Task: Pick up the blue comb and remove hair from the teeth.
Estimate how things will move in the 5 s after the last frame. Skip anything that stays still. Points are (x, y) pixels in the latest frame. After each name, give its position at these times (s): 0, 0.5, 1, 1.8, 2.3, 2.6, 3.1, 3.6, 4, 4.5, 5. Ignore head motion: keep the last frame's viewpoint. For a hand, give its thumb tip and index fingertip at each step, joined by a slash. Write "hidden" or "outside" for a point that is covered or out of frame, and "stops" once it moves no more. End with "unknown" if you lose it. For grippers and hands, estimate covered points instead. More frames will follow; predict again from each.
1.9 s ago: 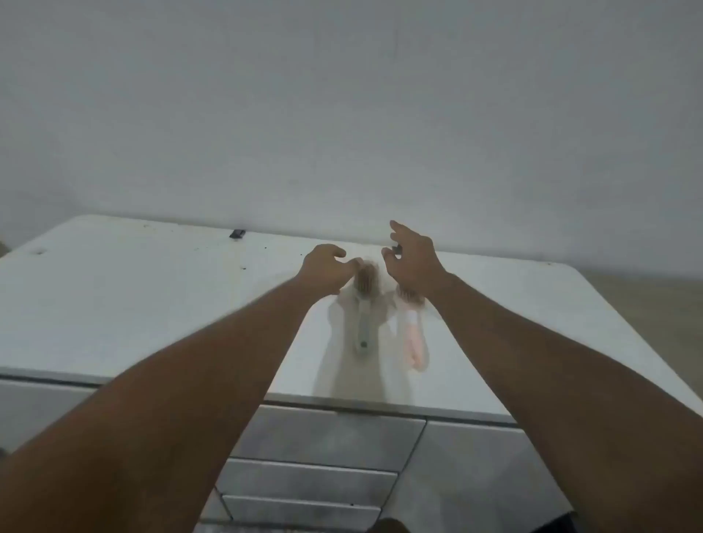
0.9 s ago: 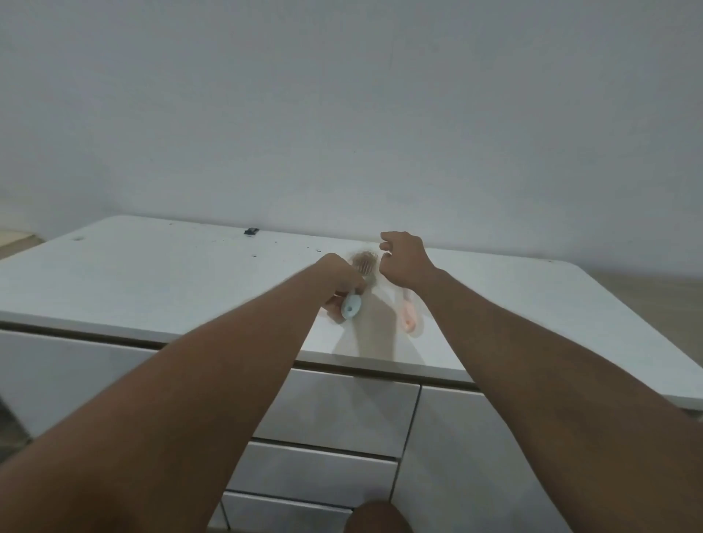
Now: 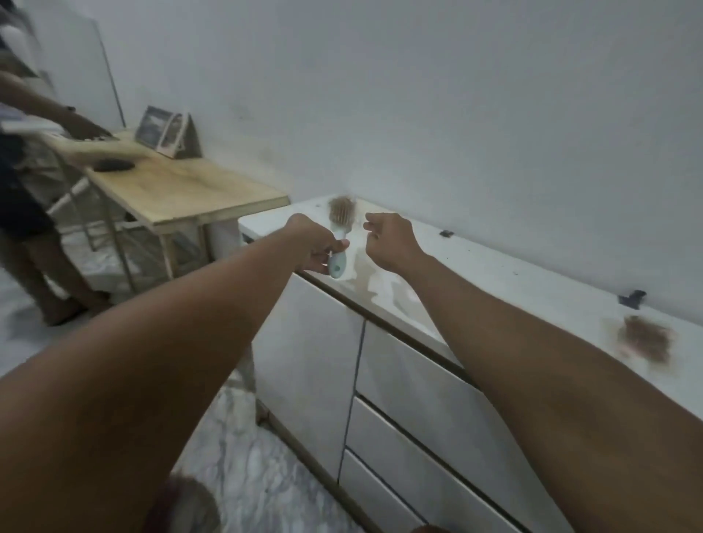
light blue hairbrush: (339, 236) (137, 312) (73, 389) (57, 453) (47, 495) (39, 507) (55, 493) (32, 511) (35, 503) (56, 486) (52, 489)
left hand: (352, 247)/(334, 247) (137, 328)/(124, 328) (83, 400)/(71, 409) (66, 461)/(60, 463) (51, 501)/(56, 499) (47, 510)/(50, 508) (55, 501)/(61, 497) (40, 518)/(43, 510) (36, 510)/(45, 506) (56, 501)/(62, 490) (48, 502)/(57, 489)
right hand: (377, 238)/(370, 230) (157, 305)/(160, 287) (114, 363)/(121, 343) (59, 423)/(64, 414) (53, 450)/(52, 452) (97, 407)/(95, 410) (56, 459)/(63, 449) (92, 399)/(90, 403) (87, 476)/(93, 456) (64, 452)/(64, 453) (117, 389)/(118, 390)

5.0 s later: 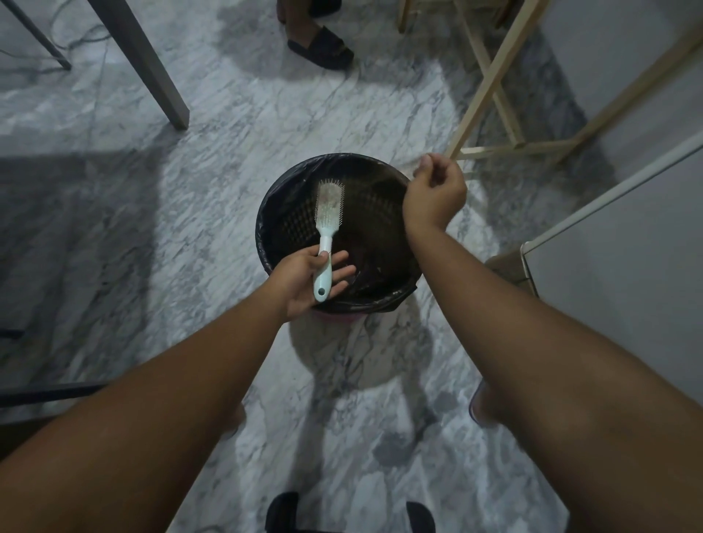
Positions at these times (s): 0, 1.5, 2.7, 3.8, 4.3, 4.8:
right hand: (429, 159)/(427, 159) (391, 220)/(392, 222) (395, 164)/(393, 157) (383, 157)/(378, 158) (343, 212)/(346, 205) (371, 226)/(372, 205)

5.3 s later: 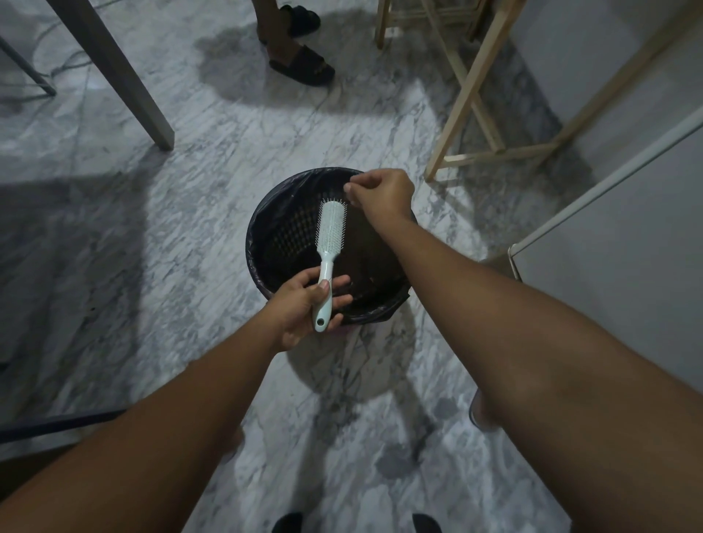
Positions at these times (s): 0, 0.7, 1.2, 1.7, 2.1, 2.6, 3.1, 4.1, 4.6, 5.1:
light blue hairbrush: (326, 263) (326, 257) (317, 252) (326, 254) (334, 261) (326, 259) (334, 261) (321, 251) (331, 247) (332, 253)
left hand: (330, 284)/(335, 272) (329, 279)/(333, 266) (323, 273)/(327, 260) (331, 273)/(333, 260) (338, 277)/(340, 264) (331, 280)/(333, 266) (333, 281)/(338, 268) (325, 273)/(330, 260) (334, 269)/(338, 256) (334, 274)/(339, 259)
right hand: (348, 188)/(352, 186) (343, 246)/(354, 189) (350, 247)/(357, 232) (308, 218)/(334, 175) (328, 198)/(331, 199) (327, 187)/(340, 190) (342, 204)/(344, 207) (347, 211)/(348, 209) (355, 211)/(353, 221) (337, 208)/(346, 207)

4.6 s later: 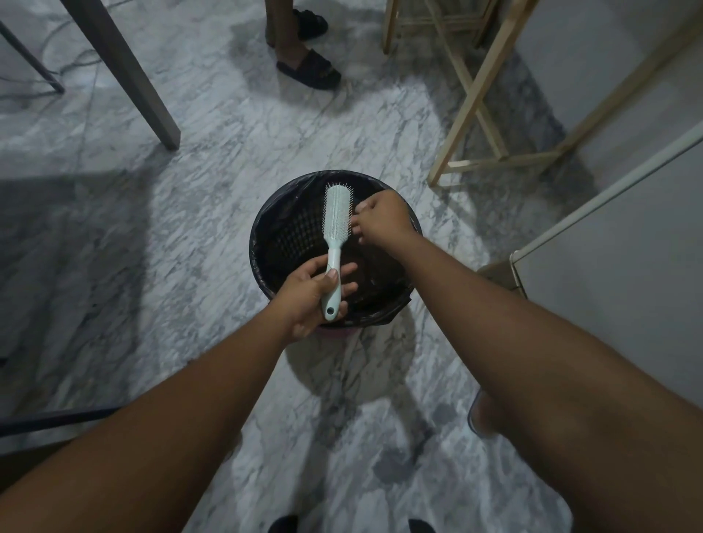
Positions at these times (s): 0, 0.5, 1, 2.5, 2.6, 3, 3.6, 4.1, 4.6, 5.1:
right hand: (359, 214)/(357, 224) (342, 210)/(351, 210) (353, 203)/(360, 203) (350, 199)/(351, 198) (366, 191)/(362, 191) (328, 225)/(345, 215) (342, 234)/(346, 229) (328, 209)/(344, 193) (339, 221)/(351, 218) (368, 182)/(377, 219)

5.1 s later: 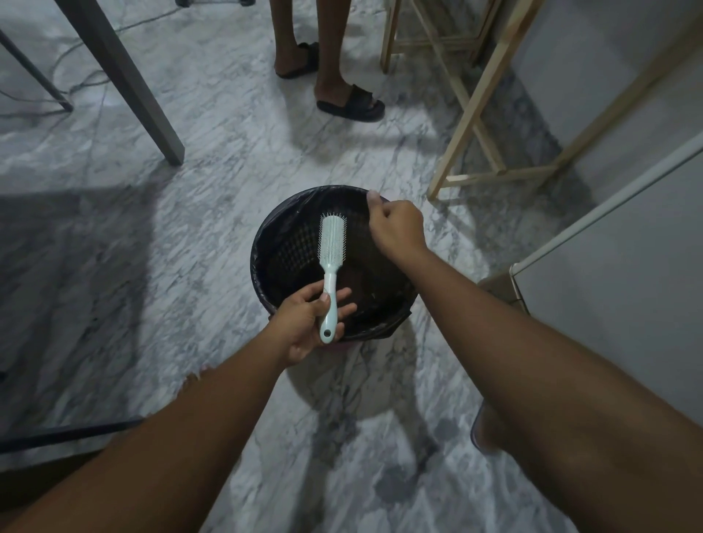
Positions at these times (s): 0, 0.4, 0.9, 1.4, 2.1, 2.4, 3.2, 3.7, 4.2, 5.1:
light blue hairbrush: (331, 276) (345, 277) (326, 273) (331, 269) (333, 271) (341, 279) (337, 276) (331, 272) (337, 276) hidden
right hand: (368, 197)/(377, 233) (330, 230)/(354, 215) (363, 219)/(360, 213) (369, 216)/(362, 220) (349, 193)/(358, 215) (342, 205)/(345, 211) (366, 227)/(364, 233) (369, 219)/(375, 212) (378, 237)/(389, 231) unknown

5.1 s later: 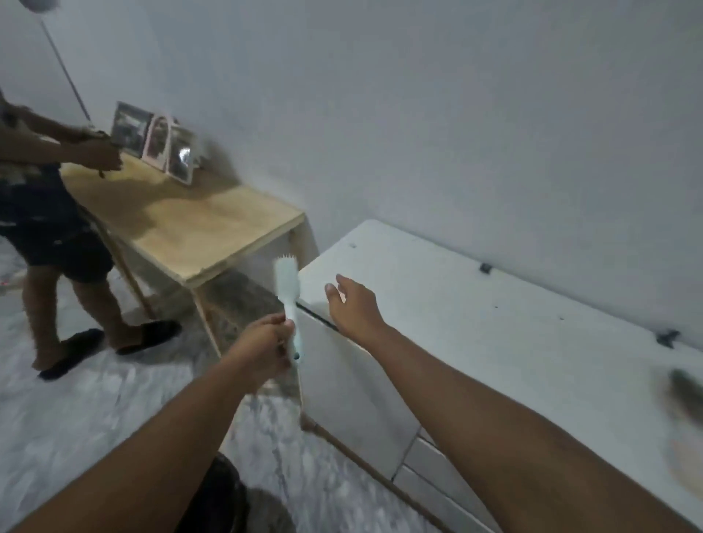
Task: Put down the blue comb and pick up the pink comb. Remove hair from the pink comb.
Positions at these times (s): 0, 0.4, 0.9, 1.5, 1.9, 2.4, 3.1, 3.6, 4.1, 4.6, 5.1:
light blue hairbrush: (290, 308) (485, 314) (588, 347) (586, 360) (577, 359) (580, 361) (580, 361) (580, 361) (580, 361) (580, 361) hidden
pink hairbrush: (690, 423) (690, 423) (690, 423) (690, 423) (690, 423) (690, 423) (694, 430) (674, 413) (515, 307) (321, 312) (201, 389)
left hand: (292, 327)/(300, 321) (484, 330)/(494, 330) (585, 362)/(598, 361) (581, 367)/(574, 369) (581, 364)/(563, 361) (673, 391)/(646, 377) (701, 464)/(688, 454) (686, 427)/(684, 433) (527, 320)/(521, 316) (327, 319)/(321, 319) (212, 396)/(204, 399)
right hand: (328, 287)/(338, 279) (528, 293)/(533, 290) (637, 338)/(636, 338) (635, 346)/(637, 347) (632, 348)/(633, 349) outside outside outside (563, 293)/(565, 307) (345, 274)/(344, 291) (229, 341)/(227, 356)

